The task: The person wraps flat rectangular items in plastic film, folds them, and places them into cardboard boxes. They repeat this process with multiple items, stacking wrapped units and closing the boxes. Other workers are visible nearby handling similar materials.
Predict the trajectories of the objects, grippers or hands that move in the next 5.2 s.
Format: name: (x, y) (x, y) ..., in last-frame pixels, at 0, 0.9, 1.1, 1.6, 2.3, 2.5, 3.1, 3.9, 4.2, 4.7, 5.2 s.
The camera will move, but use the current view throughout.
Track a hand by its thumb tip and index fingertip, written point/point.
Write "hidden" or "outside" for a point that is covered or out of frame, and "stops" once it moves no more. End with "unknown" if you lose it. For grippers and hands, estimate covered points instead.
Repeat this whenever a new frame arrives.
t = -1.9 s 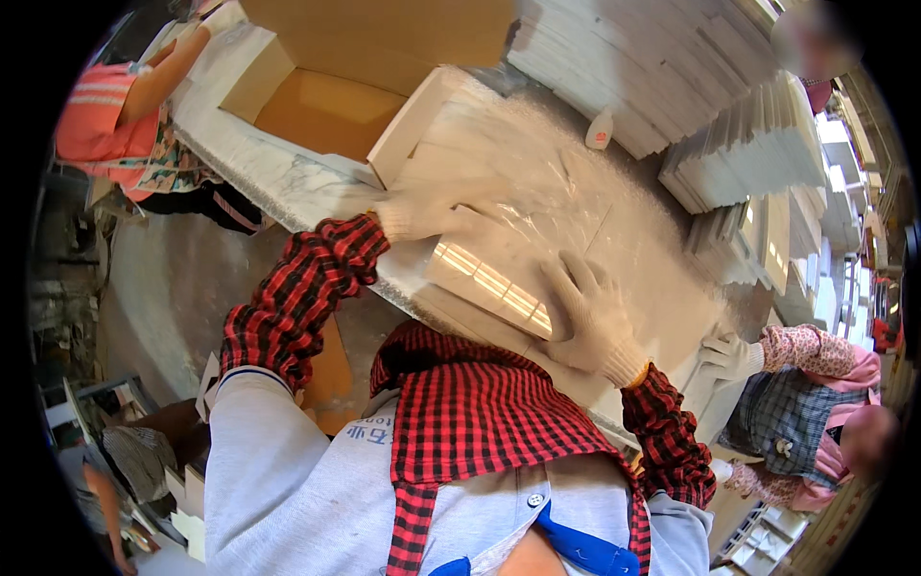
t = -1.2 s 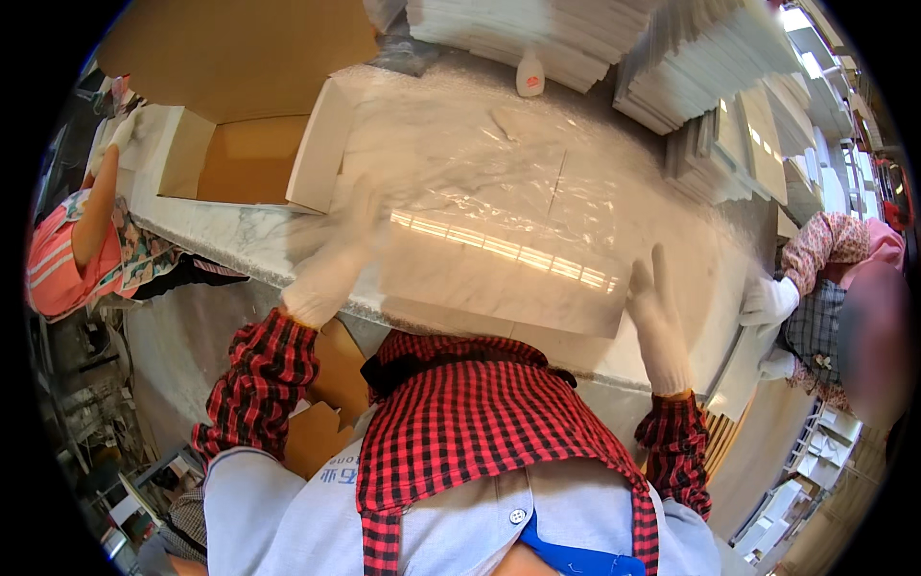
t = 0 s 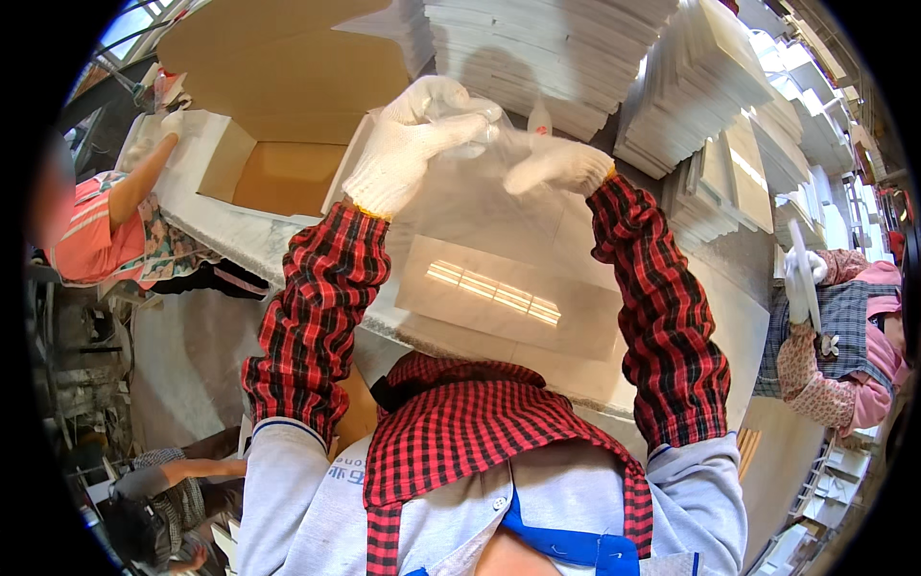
stack of white marble tiles: (507, 292) (507, 292) (507, 292) (512, 295) (495, 301) (502, 305) (503, 309) (522, 307) (513, 300) (519, 293) (500, 292)
small bunch of white marble tiles: hidden hidden hidden hidden hidden hidden (750, 167) (726, 152) (743, 131) (767, 277) (628, 289)
clear plastic film sheet: (489, 180) (504, 315) (503, 314) (515, 318) (505, 301) (512, 303) (518, 310) (535, 313) (520, 303) (525, 297) (499, 298)
left hand: (476, 117)/(470, 105) (409, 385)/(405, 385) (406, 392)/(409, 390) (466, 359)/(483, 345) (450, 320)/(462, 293) (475, 330)/(496, 288) (477, 334)/(499, 295) (469, 328)/(485, 291) (463, 323)/(479, 278) (464, 322)/(481, 277) (467, 332)/(490, 309)
right hand: (504, 193)/(470, 139) (576, 400)/(578, 398) (572, 400)/(575, 399) (579, 409)/(582, 408) (570, 313)/(607, 271) (584, 326)/(621, 282) (735, 126)/(742, 124) (711, 117)/(727, 121) (724, 128)/(744, 130) (759, 283)/(779, 268) (623, 359)/(664, 275)

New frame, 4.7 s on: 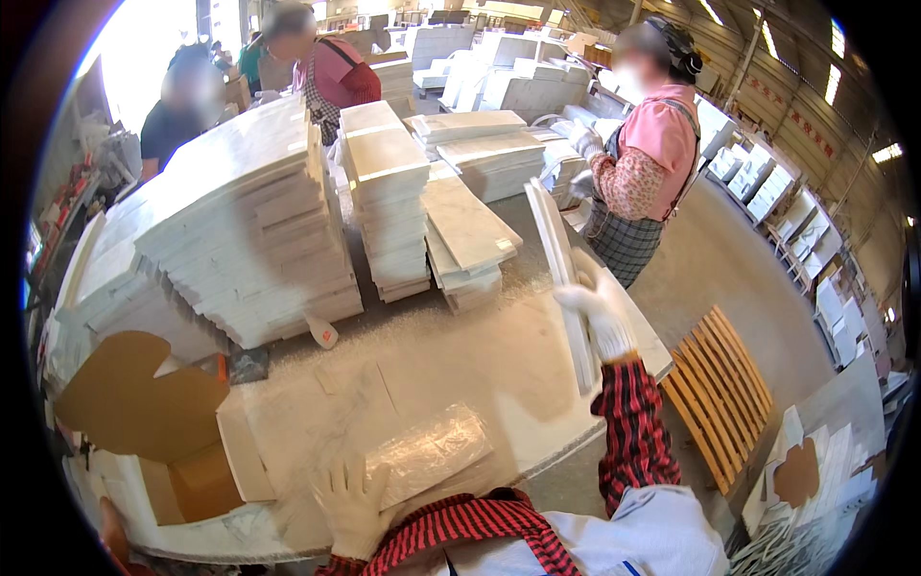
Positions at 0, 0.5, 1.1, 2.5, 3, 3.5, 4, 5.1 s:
stack of white marble tiles: (417, 458) (398, 475) (390, 521) (417, 493) (417, 492) (412, 481) (417, 468) (415, 470)
small bunch of white marble tiles: (561, 281) (461, 411) (367, 497) (405, 474) (406, 474) (407, 471) (414, 461) (404, 458)
clear plastic film sheet: (424, 456) (405, 476) (401, 521) (401, 521) (431, 531) (403, 477) (412, 466) (411, 470)
left hand: (402, 508)/(382, 472) (406, 514)/(403, 490) (432, 546)/(444, 526) (306, 499)/(309, 480) (354, 553)/(366, 552) (394, 513)/(371, 473) (341, 469)/(327, 471) (340, 508)/(312, 489)
right hand: (558, 293)/(572, 253) (505, 451)/(484, 369) (436, 494)/(367, 462) (514, 394)/(501, 382) (522, 478)/(518, 501) (445, 462)/(428, 426) (464, 392)/(475, 393) (485, 406)/(469, 387)

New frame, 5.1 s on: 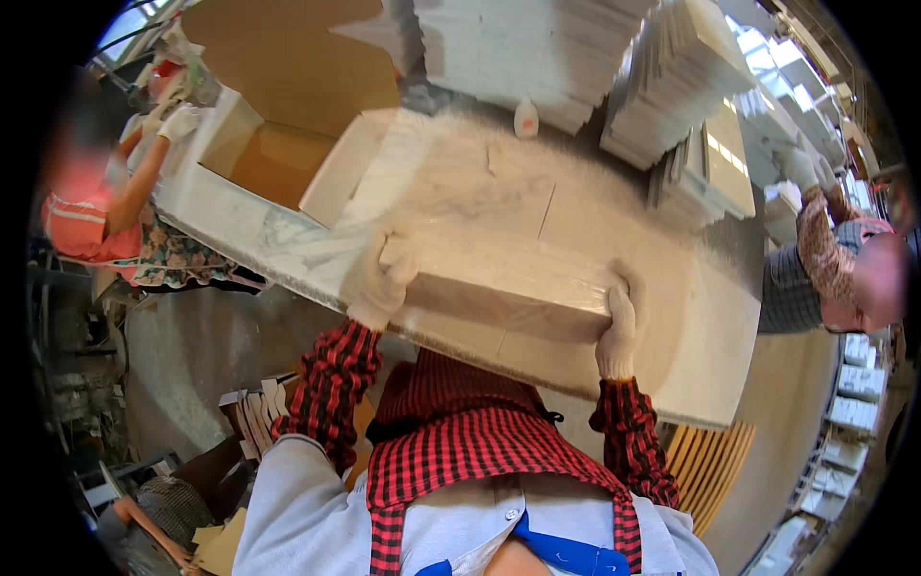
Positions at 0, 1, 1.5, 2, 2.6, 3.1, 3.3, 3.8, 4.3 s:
stack of white marble tiles: (504, 288) (495, 294) (483, 287) (499, 295) (500, 289) (503, 290) (500, 290) (490, 283) (493, 287)
small bunch of white marble tiles: (504, 269) (498, 282) (485, 275) (504, 281) (505, 274) (508, 274) (505, 274) (494, 267) (497, 271)
clear plastic film sheet: (504, 284) (489, 288) (478, 286) (491, 294) (481, 296) (485, 296) (484, 296) (483, 284) (486, 287)
left hand: (408, 263)/(396, 229) (419, 287)/(412, 239) (424, 286)/(412, 231) (408, 342)/(417, 248) (423, 329)/(419, 315) (409, 317)/(408, 309) (407, 322)/(406, 311) (422, 323)/(420, 302) (419, 293)/(398, 265)
right hand: (614, 291)/(612, 265) (555, 332)/(588, 257) (549, 332)/(551, 255) (581, 342)/(572, 275) stops

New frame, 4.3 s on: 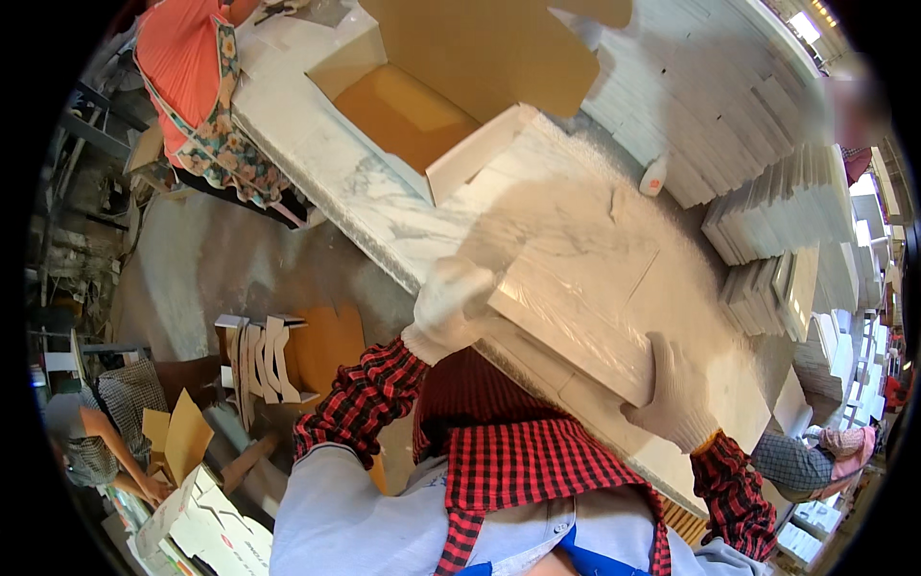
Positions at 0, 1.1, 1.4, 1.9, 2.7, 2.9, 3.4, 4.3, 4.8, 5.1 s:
stack of white marble tiles: (576, 328) (514, 306) (388, 94) (402, 53) (445, 101) (449, 107) (472, 100) (459, 94) (417, 77) (417, 77)
small bunch of white marble tiles: (583, 314) (539, 298) (395, 66) (427, 54) (460, 105) (462, 108) (481, 93) (468, 78) hidden hidden
clear plastic film sheet: (576, 328) (514, 306) (389, 89) (404, 51) (447, 100) (450, 106) (473, 99) (459, 94) (417, 77) (417, 77)
left hand: (506, 310)/(501, 276) (458, 313)/(488, 204) (308, 93)/(338, 7) (364, 63)/(391, 16) (384, 105)/(430, 70) (393, 106)/(436, 70) (400, 100)/(435, 72) (442, 130)/(467, 119) (455, 119)/(456, 99) (444, 160)/(440, 122)
right hand: (633, 401)/(651, 339) (615, 443)/(639, 340) (530, 238)/(554, 105) (487, 151)/(520, 82) (519, 184)/(535, 121) (508, 193)/(537, 124) (527, 172)/(547, 119) (518, 140)/(535, 121) (616, 345)/(627, 323) (596, 359)/(605, 336)

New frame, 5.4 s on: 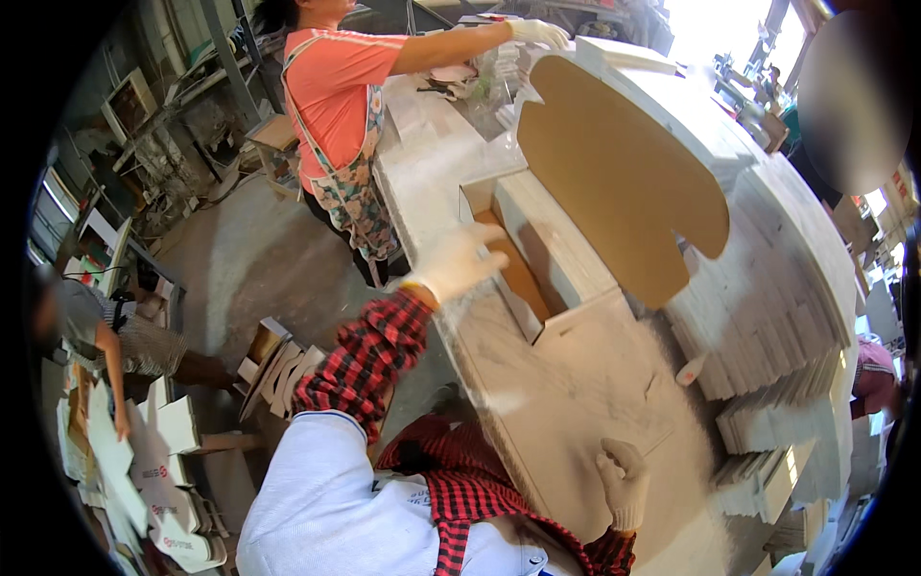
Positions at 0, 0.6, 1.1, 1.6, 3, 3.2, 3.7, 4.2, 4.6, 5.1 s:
clear plastic film sheet: hidden (518, 164) (503, 153) (374, 81) (527, 493) (512, 488) (534, 512) (560, 516) (553, 488) (502, 503)
left hand: (504, 259)/(499, 233) (494, 146)/(495, 152) (481, 142)/(462, 112) (266, 78)/(263, 81) (426, 481)/(418, 467) (433, 474)/(431, 464) (475, 513)/(488, 491) (555, 489)/(562, 471) (519, 417)/(523, 413) (475, 468)/(482, 465)
right hand: (599, 459)/(605, 445) (548, 363)/(557, 347) (456, 252)/(460, 234) (445, 286)/(448, 265) (635, 500)/(628, 488) (621, 483)/(614, 470) (600, 515)/(615, 495) (632, 501)/(634, 485) (584, 514)/(591, 495) (514, 550)/(517, 549)

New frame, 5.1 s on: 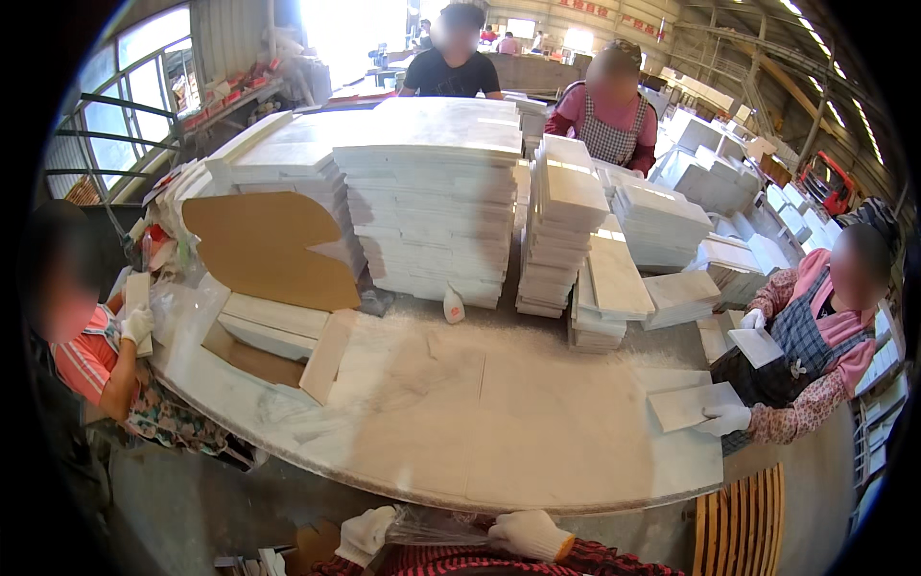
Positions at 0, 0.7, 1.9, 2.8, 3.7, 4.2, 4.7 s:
clear plastic film sheet: (439, 527) (426, 443) (445, 445) (442, 448) (428, 443) (435, 425) (450, 424)
left hand: (390, 524)/(394, 518) (375, 412)/(373, 406) (394, 440)/(388, 418) (394, 421)/(390, 405) (400, 413)/(399, 404) (398, 409)/(401, 384) (385, 390)/(377, 381)
right hand: (495, 544)/(497, 540) (502, 457)/(512, 461) (508, 441)/(511, 435) (502, 422)/(510, 420) (301, 353)/(297, 339) (411, 445)/(409, 414) (419, 466)/(418, 429)

